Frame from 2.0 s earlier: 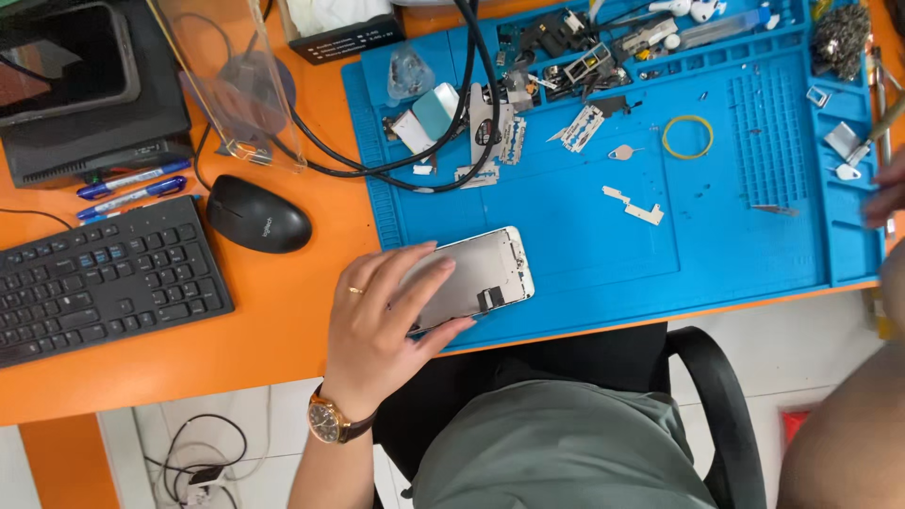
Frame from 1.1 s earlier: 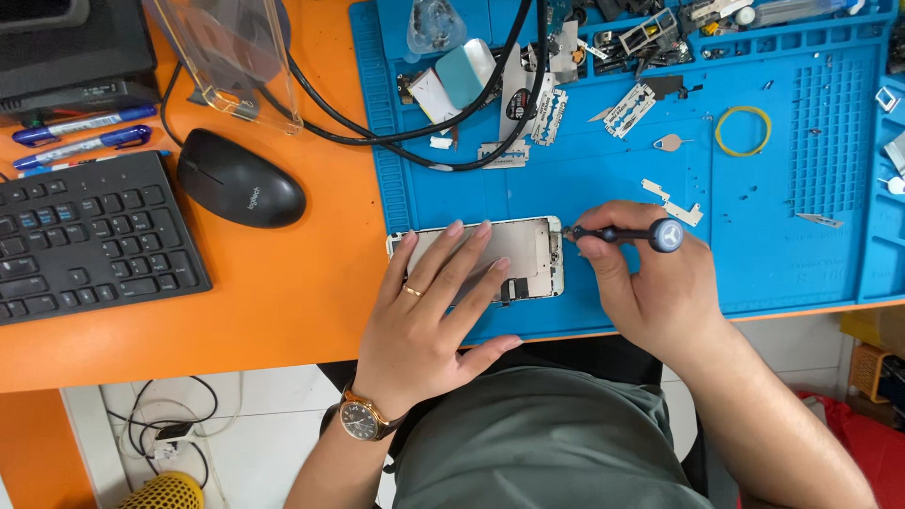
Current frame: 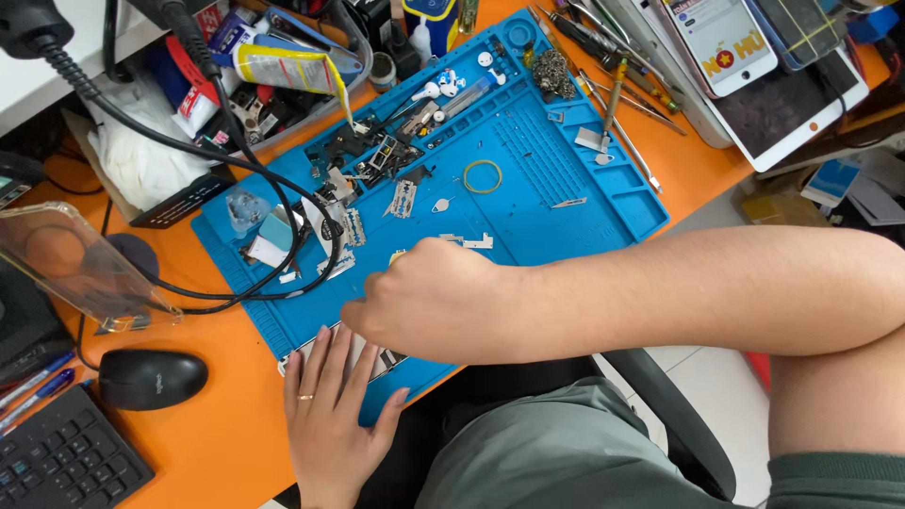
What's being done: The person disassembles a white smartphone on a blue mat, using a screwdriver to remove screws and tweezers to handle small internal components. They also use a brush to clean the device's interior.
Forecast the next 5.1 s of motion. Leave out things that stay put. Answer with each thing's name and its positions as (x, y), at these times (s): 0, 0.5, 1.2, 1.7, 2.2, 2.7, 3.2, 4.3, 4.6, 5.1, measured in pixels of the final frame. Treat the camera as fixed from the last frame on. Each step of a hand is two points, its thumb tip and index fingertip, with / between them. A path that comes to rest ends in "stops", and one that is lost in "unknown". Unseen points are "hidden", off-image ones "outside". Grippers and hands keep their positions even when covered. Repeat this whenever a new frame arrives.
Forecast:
dark blue screwdriver: hidden hidden (430, 236) (407, 266) (394, 280) (396, 296) (396, 306) hidden hidden hidden
left hand: (403, 394)/(372, 344) (407, 394)/(366, 344) (368, 272)/(369, 266) (331, 295)/(351, 261) (341, 301)/(345, 257) (330, 309)/(349, 297) (348, 305)/(360, 271) (328, 344)/(346, 285) (395, 362)/(381, 328) (400, 358)/(387, 326)
right hand: (392, 318)/(384, 324) (412, 312)/(406, 314) (433, 256)/(436, 244) (418, 284)/(418, 267) (403, 294)/(411, 281) (407, 311)/(412, 297) (406, 321)/(416, 308) (428, 314)/(428, 325) (413, 322)/(371, 311) (413, 321)/(410, 319)

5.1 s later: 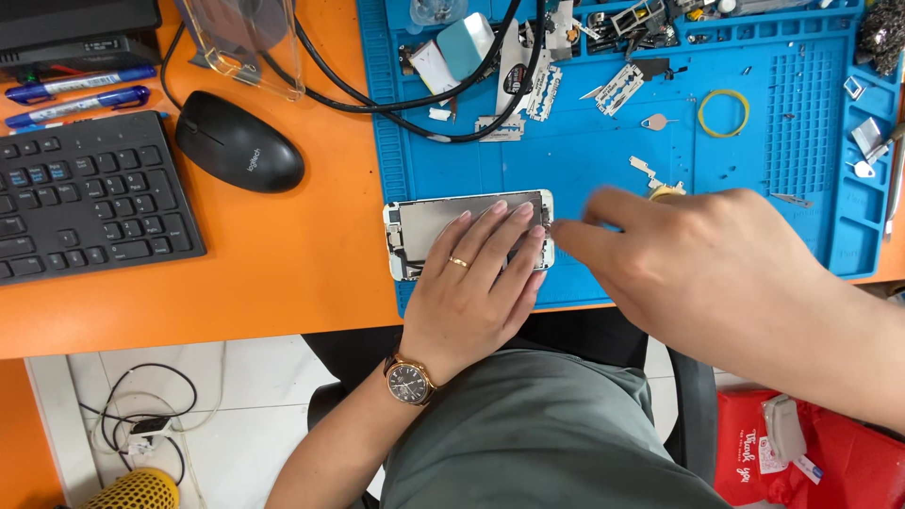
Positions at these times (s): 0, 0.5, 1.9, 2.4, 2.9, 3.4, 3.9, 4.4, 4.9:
dark blue screwdriver: hidden (565, 270) (566, 232) hidden hidden hidden hidden hidden hidden
left hand: (541, 277)/(543, 237) (539, 279)/(527, 257) (534, 272)/(527, 263) (533, 272)/(527, 265) (533, 272)/(528, 265) (534, 272)/(526, 268) (531, 274)/(528, 265) stops
right hand: (594, 250)/(594, 246) (584, 298)/(589, 280) (591, 270)/(619, 262) (590, 256)/(585, 222) (600, 273)/(585, 260) (593, 264)/(607, 267) (615, 250)/(618, 264) (609, 253)/(615, 262) (610, 259)/(585, 252)

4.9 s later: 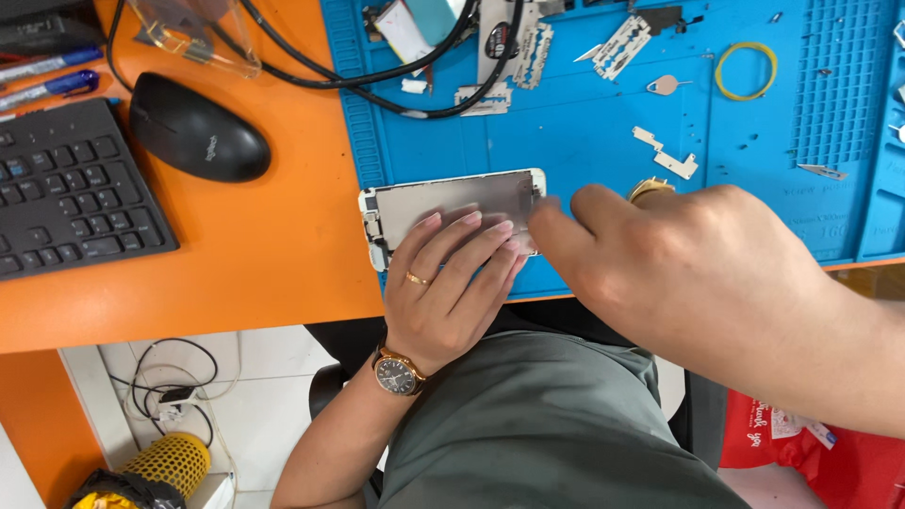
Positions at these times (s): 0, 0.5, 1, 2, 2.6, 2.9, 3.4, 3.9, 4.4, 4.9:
white smartphone screen assembly: (452, 219) (450, 220) (449, 223) (450, 221) (453, 219) (475, 206) (460, 204) (468, 217) (462, 214) (496, 218)
dark blue screwdriver: hidden (565, 224) (564, 226) (575, 233) (563, 232) hidden hidden hidden (612, 272) (781, 228)
left hand: (522, 259)/(516, 252) (518, 258)/(511, 250) (514, 280)/(502, 273) (511, 275)/(502, 264) (533, 267)/(511, 262) (517, 280)/(501, 259) (508, 253)/(487, 245) (527, 265)/(523, 265) (542, 261)/(551, 253) (541, 121)/(544, 122)
right hand: (600, 245)/(570, 238) (619, 330)/(557, 262) (608, 299)/(548, 242) (600, 298)/(597, 259) (582, 265)/(608, 270) (554, 274)/(548, 304) (513, 268)/(507, 291) (640, 282)/(597, 260) (635, 308)/(619, 282) (770, 241)/(781, 219)

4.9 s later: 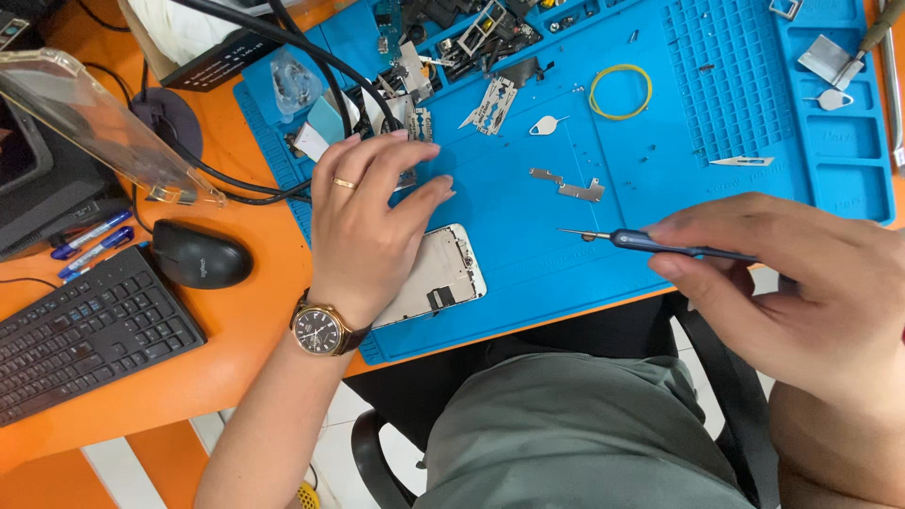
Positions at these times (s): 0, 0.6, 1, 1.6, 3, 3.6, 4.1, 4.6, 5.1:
white smartphone screen assembly: (424, 279) (424, 279) (424, 279) (413, 283) (406, 286) (401, 290) stops
dark blue screwdriver: (665, 246) (677, 241) outside hidden hidden hidden hidden hidden hidden
yellow screwdriver: (877, 33) (877, 33) (894, 11) outside (548, 290) (547, 291) (546, 291) (533, 301) (531, 273)
left hand: (447, 187)/(448, 188) (442, 193)/(446, 183) (423, 229)/(426, 230) (430, 325)/(423, 322) (448, 342)/(447, 298) (434, 348)/(436, 306) (437, 345)/(437, 305) (481, 376)/(440, 302) (467, 346)/(414, 268)
right hand: (658, 260)/(663, 238) (668, 254)/(681, 232) outside outside (501, 305)/(511, 293) (529, 307)/(511, 308) (517, 326)/(500, 316) (519, 329)/(489, 318) (545, 320)/(516, 302)

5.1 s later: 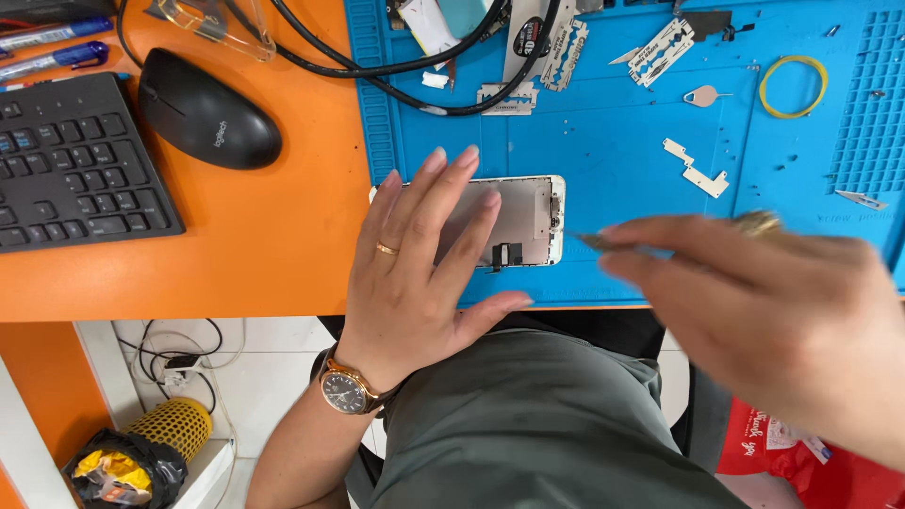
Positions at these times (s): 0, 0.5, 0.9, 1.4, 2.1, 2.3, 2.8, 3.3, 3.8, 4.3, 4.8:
white smartphone screen assembly: (470, 223) (471, 223) (468, 223) (461, 221) (462, 221) (469, 218) (469, 219) (478, 220) (500, 239) (473, 258) (454, 244)
yellow screwdriver: (611, 245) (608, 260) (606, 260) (577, 298) (616, 235) (646, 205) (626, 188) (692, 235) (733, 277) (573, 268) (556, 267)
left hand: (533, 307)/(503, 203) (569, 286)/(557, 236) (554, 295)/(550, 252) (540, 295)/(538, 253) (518, 291)/(497, 244) (548, 287)/(516, 192) (607, 272)/(574, 145) (496, 249)/(477, 172) (502, 241)/(480, 227) (487, 238)/(500, 197) (452, 256)/(476, 229)
right hand: (645, 299)/(617, 272) (615, 270)/(625, 270) (615, 271)/(624, 270) (584, 285)/(548, 268) (638, 244)/(632, 250) (658, 219)/(659, 212) (632, 202)/(633, 196) (713, 240)/(709, 235) (714, 267)/(720, 278) (578, 277)/(556, 270) (573, 274)/(552, 265)

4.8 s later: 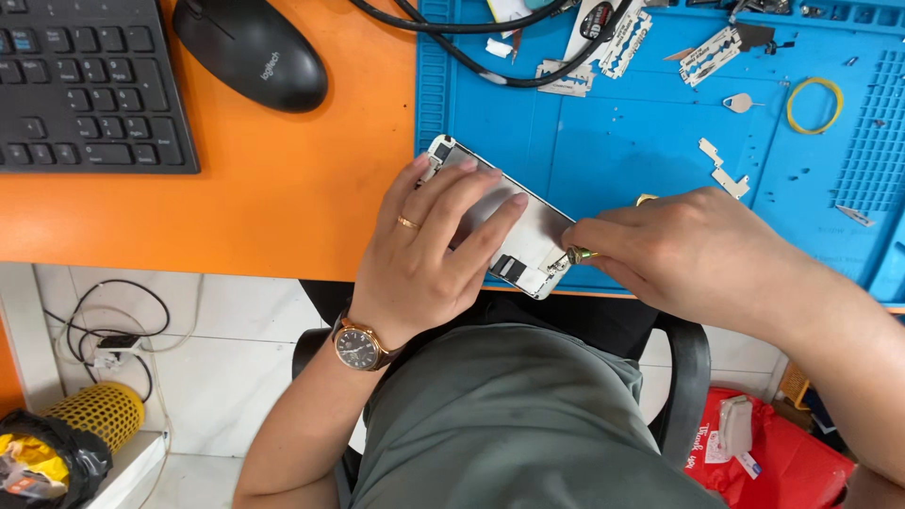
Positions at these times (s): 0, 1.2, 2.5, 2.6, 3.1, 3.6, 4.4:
white smartphone screen assembly: (495, 218) (510, 225) (515, 203) (516, 212) (684, 303) (639, 326) (637, 319)
yellow screwdriver: (580, 254) (584, 229) hidden hidden hidden hidden hidden
metal tweezers: hidden hidden outside outside outside (851, 420) (838, 436)
left hand: (489, 230)/(520, 204) (501, 227)/(524, 178) (507, 218)/(485, 207) (510, 209)/(503, 186) (646, 305)/(675, 289) (642, 348)/(655, 337) (636, 351)/(649, 337)
right hand: (595, 263)/(575, 253) (577, 251)/(569, 221) outside outside outside (711, 400)/(729, 351) (702, 437)/(726, 368)

